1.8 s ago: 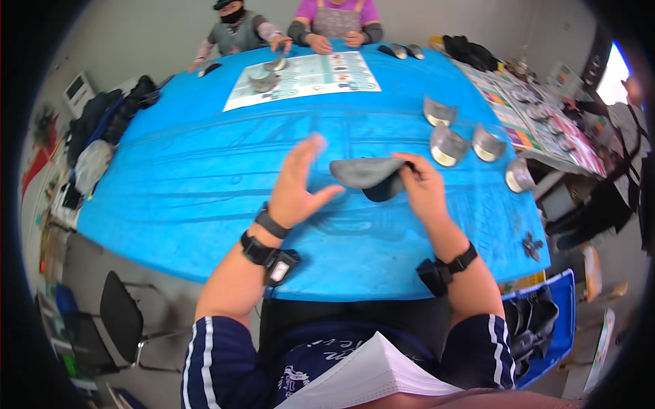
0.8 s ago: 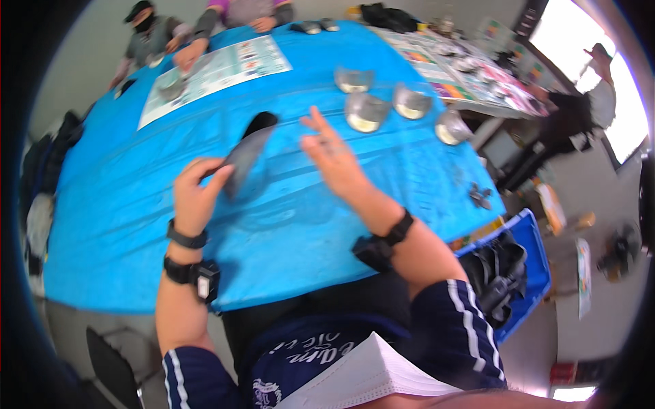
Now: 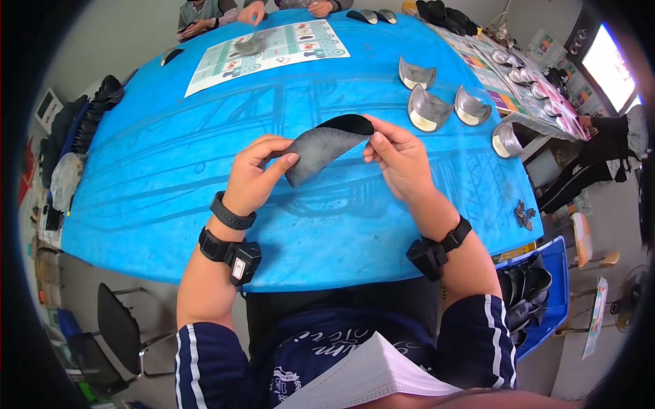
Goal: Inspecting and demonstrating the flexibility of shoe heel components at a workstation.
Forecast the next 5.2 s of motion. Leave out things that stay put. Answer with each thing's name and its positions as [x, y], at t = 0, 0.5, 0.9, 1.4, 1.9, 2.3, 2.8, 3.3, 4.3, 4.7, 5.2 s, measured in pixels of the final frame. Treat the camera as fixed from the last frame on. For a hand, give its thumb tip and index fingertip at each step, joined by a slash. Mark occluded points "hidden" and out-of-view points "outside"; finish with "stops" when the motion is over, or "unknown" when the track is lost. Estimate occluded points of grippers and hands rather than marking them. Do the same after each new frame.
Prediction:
black and grey flexible heel lining: [325, 146] [324, 147] [322, 143] [318, 139] [311, 136] [329, 180] [329, 177] [491, 102] [469, 92] [456, 94] [339, 187]
grey curved heel piece with cream patch: [429, 108] [429, 108] [429, 108] [429, 108] [429, 108] [429, 108] [429, 108] [429, 108] [360, 185] [363, 234] [363, 234]
left hand: [293, 159]/[295, 147] [293, 159]/[297, 137] [285, 152]/[284, 136] [277, 139]/[279, 132] [269, 136]/[270, 131] [308, 169]/[312, 165] [310, 171]/[316, 163] [336, 153]/[329, 120] [320, 203]/[320, 204] [360, 316]/[400, 266] [287, 164]/[297, 160]
right hand: [372, 135]/[361, 119] [367, 138]/[360, 126] [372, 132]/[368, 123] [375, 134]/[370, 128] [391, 124]/[379, 108] [345, 171]/[342, 143] [346, 164]/[347, 161] [506, 102]/[503, 102] [490, 95]/[488, 95] [476, 97]/[475, 96] [410, 164]/[415, 150]

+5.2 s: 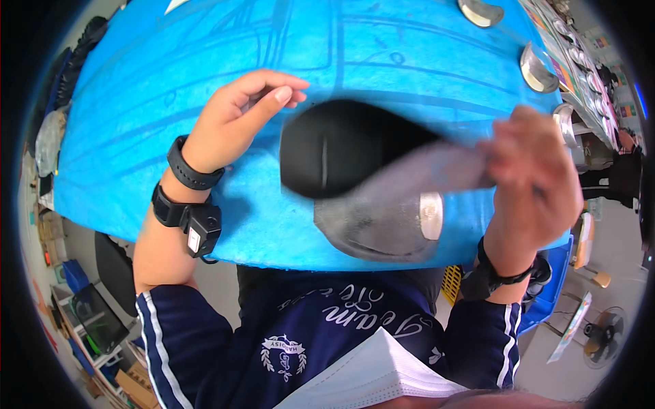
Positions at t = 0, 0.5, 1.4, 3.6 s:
black and grey flexible heel lining: [368, 153] [400, 232] [403, 232] [394, 230]
grey curved heel piece with cream patch: [379, 225] [379, 225] [388, 200] hidden
left hand: [285, 94]/[302, 87] [333, 152]/[344, 142] [325, 182]/[335, 183] unknown
right hand: [500, 154]/[508, 131] [446, 254]/[462, 239] [446, 253]/[455, 238] [434, 259]/[441, 245]

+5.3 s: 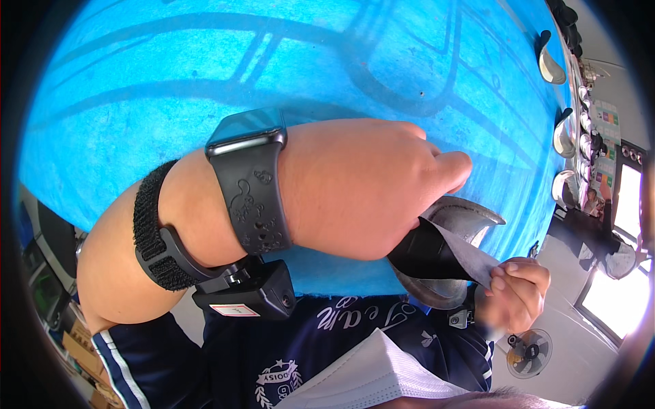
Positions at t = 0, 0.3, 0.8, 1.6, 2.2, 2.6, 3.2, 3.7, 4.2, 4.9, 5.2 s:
black and grey flexible heel lining: [438, 254] [436, 254] [433, 254] [426, 251] [451, 253] [445, 258] [454, 261] [457, 259] [432, 268] [425, 260] [424, 259]
grey curved heel piece with cream patch: [452, 230] [452, 230] [450, 230] [439, 232] stops
left hand: [405, 210]/[423, 185] [401, 206]/[419, 183] [400, 205]/[418, 185] [376, 221]/[433, 173] [418, 280]/[444, 269] [402, 280]/[432, 269] [410, 282]/[431, 274] [401, 276]/[429, 270] [387, 288]/[423, 276] [410, 283]/[426, 268] [400, 282]/[432, 266]
right hand: [474, 288]/[488, 283] [471, 288]/[486, 283] [467, 287]/[481, 283] [460, 283]/[475, 280] [454, 286]/[468, 277] [446, 295]/[464, 284] [440, 306]/[474, 278] [481, 325]/[576, 276] [495, 263]/[501, 258] [474, 261]/[486, 254] [464, 265]/[478, 258]

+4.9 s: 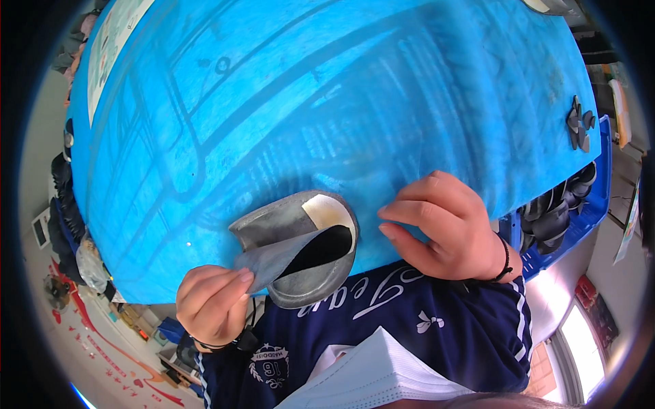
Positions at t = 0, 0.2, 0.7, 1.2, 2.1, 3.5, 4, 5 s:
black and grey flexible heel lining: [297, 255] [302, 252] [302, 253] [306, 250] [306, 246] [115, 216] [115, 138] [190, 141]
grey curved heel piece with cream patch: [297, 233] [297, 233] [297, 233] [297, 233] [297, 233] [179, 251] [145, 184] [216, 134]
left hand: [248, 285]/[243, 275] [252, 284]/[249, 273] [258, 283]/[252, 271] [266, 280]/[266, 271] unknown
right hand: [391, 224]/[391, 213] [389, 230]/[384, 222] [375, 225]/[377, 217] [383, 215]/[388, 209] [376, 224]/[382, 211] [396, 157]/[408, 156] [223, 160]/[220, 128] [224, 86]/[218, 69]

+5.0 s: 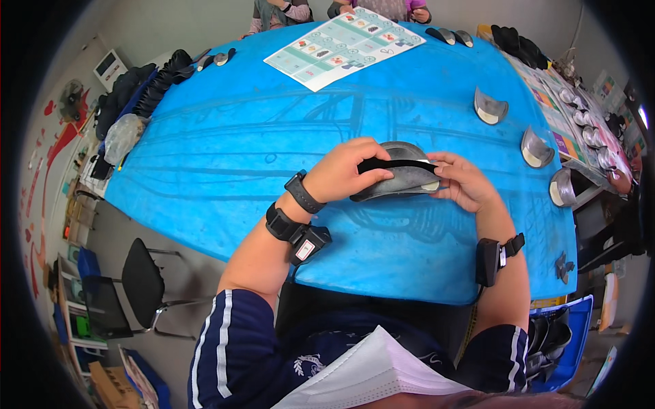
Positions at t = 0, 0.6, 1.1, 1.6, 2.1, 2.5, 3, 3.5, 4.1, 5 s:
black and grey flexible heel lining: [397, 170] [398, 179] [403, 188] [398, 194] [401, 196] [404, 198] [388, 188] [391, 190] [398, 167] [391, 171]
grey curved heel piece with cream patch: [399, 181] [400, 191] [403, 202] [398, 213] [398, 212] [400, 215] [386, 217] [392, 223] [397, 205] [390, 209]
right hand: [437, 166]/[426, 156] [420, 181]/[416, 172] [413, 192]/[412, 179] [409, 200]/[410, 182] [407, 197]/[409, 180] [407, 198]/[409, 179] [408, 198]/[408, 180] [410, 196]/[412, 178] [419, 173]/[422, 160] [412, 176]/[413, 161]

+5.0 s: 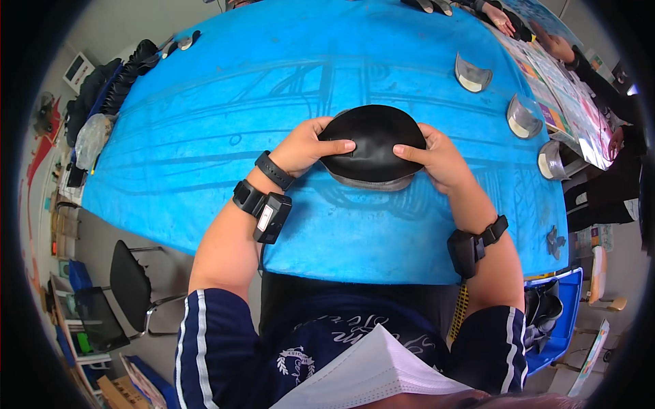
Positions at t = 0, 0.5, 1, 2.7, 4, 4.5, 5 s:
black and grey flexible heel lining: [372, 143] [339, 125] [356, 140] [380, 147] [386, 142] [376, 157] [377, 138]
grey curved heel piece with cream patch: [372, 184] [346, 155] [369, 171] [381, 185] [384, 180] [376, 195] [374, 180]
left hand: [354, 142]/[358, 128] [314, 119]/[317, 115] [332, 137]/[340, 128] [359, 137]/[364, 121] [365, 148]/[367, 133] [335, 136]/[348, 132] [340, 130]/[358, 125]
right hand: [396, 148]/[396, 132] [368, 140]/[369, 125] [381, 146]/[382, 132] [412, 142]/[404, 129] [408, 141]/[404, 127] [427, 147]/[413, 138] [423, 133]/[408, 123]

